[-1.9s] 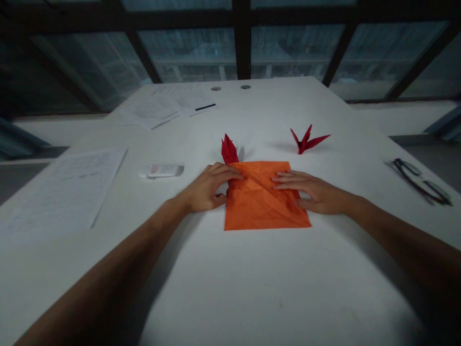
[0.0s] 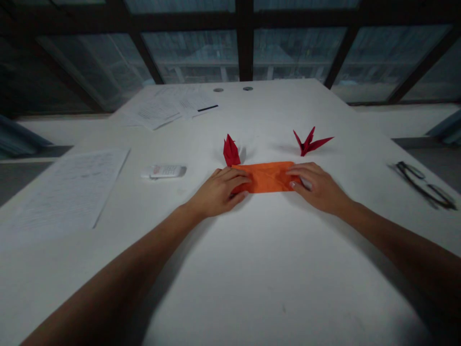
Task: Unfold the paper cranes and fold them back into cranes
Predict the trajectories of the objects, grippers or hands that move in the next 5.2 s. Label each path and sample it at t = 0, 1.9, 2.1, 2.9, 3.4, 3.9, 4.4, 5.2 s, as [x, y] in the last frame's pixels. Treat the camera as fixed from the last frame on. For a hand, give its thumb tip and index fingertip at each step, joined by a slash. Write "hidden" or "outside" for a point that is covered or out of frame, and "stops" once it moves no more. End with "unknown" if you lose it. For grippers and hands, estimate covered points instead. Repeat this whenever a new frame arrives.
orange origami paper: [265, 178] [254, 186] [259, 189] [265, 193] [277, 194] [258, 172] [260, 185] [262, 187]
left hand: [246, 194]/[252, 183] [243, 186]/[237, 166] [244, 189]/[245, 174] [241, 175]/[245, 161] [259, 205]/[265, 177] [246, 195]/[260, 190] [257, 206]/[252, 197] [261, 211]/[257, 197]
right hand: [292, 184]/[284, 175] [279, 210]/[268, 200] [280, 206]/[272, 199] [281, 206]/[273, 192] [292, 184]/[293, 176] [296, 180]/[292, 167] [305, 176]/[293, 173] [294, 186]/[281, 190]

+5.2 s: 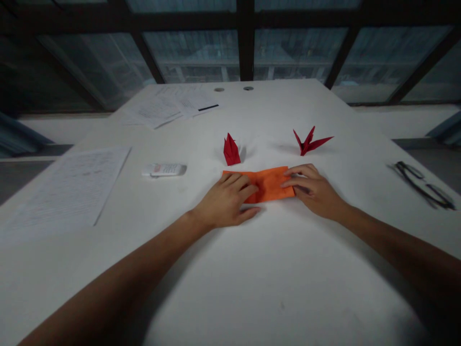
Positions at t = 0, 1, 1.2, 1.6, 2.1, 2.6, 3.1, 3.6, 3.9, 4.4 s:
orange origami paper: [262, 185] [263, 187] [264, 186] [268, 189] [266, 188] [256, 179] [266, 173] [268, 177] [266, 187] [260, 189]
left hand: [260, 210]/[257, 196] [266, 215]/[270, 203] [270, 218]/[266, 205] [265, 206]/[266, 196] [269, 208]/[267, 202] [257, 195]/[269, 183] [255, 181]/[251, 172] [256, 184]/[253, 175] [249, 191]/[248, 194] [247, 191]/[251, 190]
right hand: [293, 185]/[281, 189] [295, 189]/[280, 186] [288, 200]/[280, 202] [285, 195]/[277, 184] [287, 193]/[278, 181] [292, 183]/[291, 165] [294, 180]/[288, 160] [290, 186]/[286, 164] [291, 191]/[284, 176] [288, 193]/[272, 193]

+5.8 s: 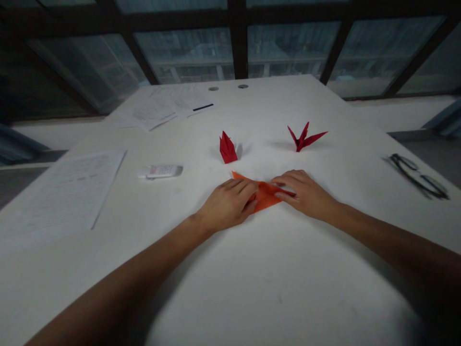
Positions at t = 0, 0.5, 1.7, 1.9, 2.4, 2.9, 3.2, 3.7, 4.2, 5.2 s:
orange origami paper: [263, 193] [263, 192] [267, 189] [266, 182] [264, 175] [261, 181] [266, 188] [260, 197] [270, 197] [266, 200]
left hand: [256, 201]/[258, 196] [258, 205]/[266, 195] [261, 196]/[248, 152] [257, 189]/[242, 152] [268, 191]/[261, 184] [259, 189]/[258, 182] [261, 198]/[259, 179] [263, 197]/[255, 167] [251, 190]/[256, 171] [257, 202]/[265, 184]
right hand: [276, 193]/[271, 185] [275, 196]/[276, 196] [278, 197]/[271, 180] [273, 192]/[277, 197] [269, 208]/[263, 195] [274, 205]/[268, 189] [282, 186]/[291, 153] [259, 212]/[263, 184] [284, 184]/[276, 183] [274, 200]/[264, 189]

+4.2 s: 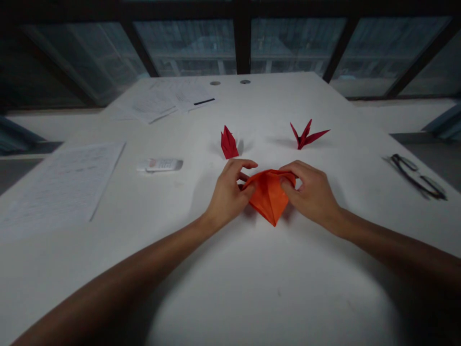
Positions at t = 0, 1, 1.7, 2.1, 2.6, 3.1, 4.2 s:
left hand: [252, 186]/[257, 167] [257, 198]/[266, 180] [257, 197]/[263, 173] [255, 204]/[262, 179] [253, 195]/[255, 190] [250, 190]/[253, 191] [256, 199]/[255, 190]
right hand: [285, 181]/[277, 180] [274, 197]/[264, 185] [277, 194]/[265, 181] [277, 193]/[265, 180] [295, 186]/[279, 179] [293, 186]/[277, 185] [287, 188]/[276, 189]

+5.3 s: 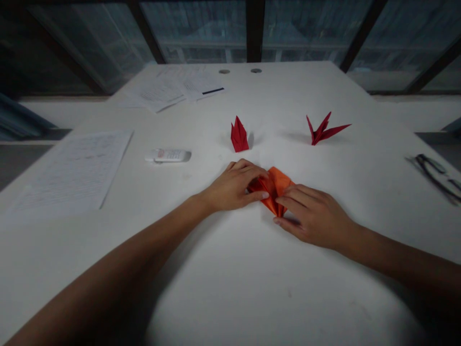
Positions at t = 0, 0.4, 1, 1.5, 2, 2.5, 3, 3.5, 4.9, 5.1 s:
orange origami paper: [274, 190] [273, 189] [271, 193] [269, 196] [264, 200] [264, 204] [266, 205] [264, 202] [267, 197] [265, 196]
left hand: [270, 197]/[270, 180] [265, 185]/[267, 181] [264, 190]/[269, 170] [265, 193]/[269, 173] [265, 190]/[267, 165] [270, 190]/[270, 182] [266, 194]/[271, 189] [264, 192]/[277, 187] [263, 183]/[274, 176] [258, 181]/[276, 168]
right hand: [277, 219]/[277, 206] [282, 215]/[270, 205] [275, 227]/[264, 213] [275, 229]/[265, 216] [276, 226]/[264, 209] [275, 227]/[263, 207] [281, 221]/[268, 211] [278, 221]/[266, 207] [282, 214]/[272, 200] [279, 221]/[266, 207]

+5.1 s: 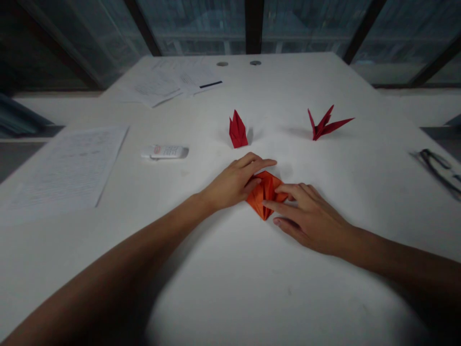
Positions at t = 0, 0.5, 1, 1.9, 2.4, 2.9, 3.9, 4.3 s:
orange origami paper: [264, 193] [268, 191] [272, 188] [271, 182] [269, 180] [266, 188] stops
left hand: [258, 178]/[276, 165] [253, 182]/[272, 179] [255, 191]/[261, 191] [262, 177]/[256, 179] [257, 179]/[258, 148] [253, 167]/[254, 158] [255, 162]/[250, 165] [254, 158]/[247, 167]
right hand: [278, 219]/[265, 205] [285, 209]/[277, 205] [287, 201]/[281, 196] [284, 196]/[287, 170] [292, 199]/[287, 172] [290, 204]/[273, 188] [285, 209]/[272, 197] [292, 203]/[275, 197]

